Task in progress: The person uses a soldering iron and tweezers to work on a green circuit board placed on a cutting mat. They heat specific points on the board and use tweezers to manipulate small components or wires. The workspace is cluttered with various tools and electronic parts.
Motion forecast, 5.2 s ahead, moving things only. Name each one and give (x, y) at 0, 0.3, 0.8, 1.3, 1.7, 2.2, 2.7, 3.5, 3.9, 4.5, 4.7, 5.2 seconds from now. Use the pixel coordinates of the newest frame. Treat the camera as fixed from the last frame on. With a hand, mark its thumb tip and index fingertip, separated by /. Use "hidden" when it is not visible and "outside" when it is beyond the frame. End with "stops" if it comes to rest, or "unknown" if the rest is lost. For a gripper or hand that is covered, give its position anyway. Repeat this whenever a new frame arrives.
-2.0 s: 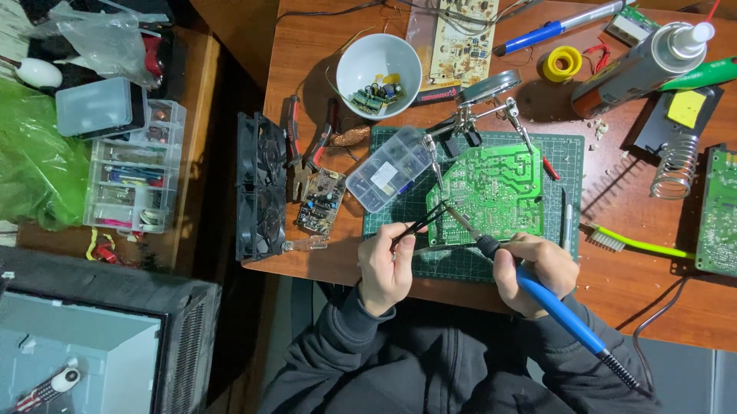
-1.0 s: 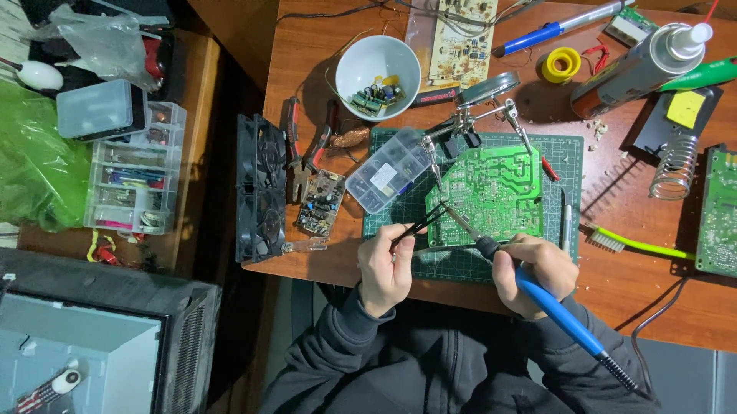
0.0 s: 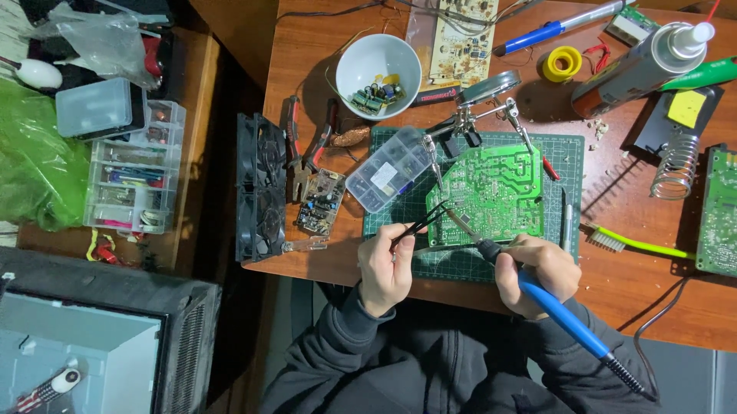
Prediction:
blue-handled soldering iron: (534, 287) (533, 287) (535, 286) (534, 285) (533, 284) (538, 286) (532, 286) (532, 285) (549, 296) (538, 290) stops
right hand: (503, 254)/(501, 260) (503, 252)/(500, 260) (504, 251)/(501, 259) (505, 248)/(502, 258) (505, 248)/(501, 256) (507, 248)/(504, 256) (501, 249)/(498, 256) (503, 249)/(500, 255) (517, 258)/(515, 266) (506, 253)/(504, 262) (506, 251)/(505, 261) (507, 247)/(505, 258)

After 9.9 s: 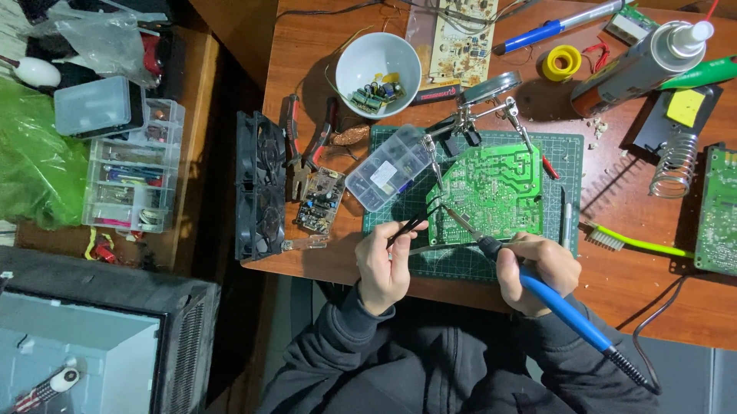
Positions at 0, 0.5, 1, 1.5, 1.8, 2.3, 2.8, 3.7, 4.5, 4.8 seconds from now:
blue-handled soldering iron: (538, 285) (540, 284) (538, 284) (540, 286) (548, 292) (541, 289) (537, 286) (545, 289) (630, 308) (640, 315)
black tweezers: (411, 225) (412, 225) (411, 225) (411, 226) (410, 226) (410, 227) (410, 227) (411, 227) (480, 264) (480, 264)
left hand: (406, 232)/(416, 234) (405, 232)/(415, 234) (404, 232)/(416, 234) (404, 233)/(416, 233) (402, 234)/(415, 233) (400, 233)/(415, 231) (402, 232)/(415, 230) (400, 235)/(415, 233) (450, 269)/(463, 256) (462, 268)/(479, 256)
right hand: (506, 247)/(505, 260) (507, 246)/(505, 260) (506, 246)/(502, 259) (507, 248)/(505, 261) (518, 250)/(513, 260) (510, 250)/(506, 263) (507, 246)/(503, 258) (517, 249)/(513, 259) (648, 296)/(648, 297) (644, 300)/(645, 298)

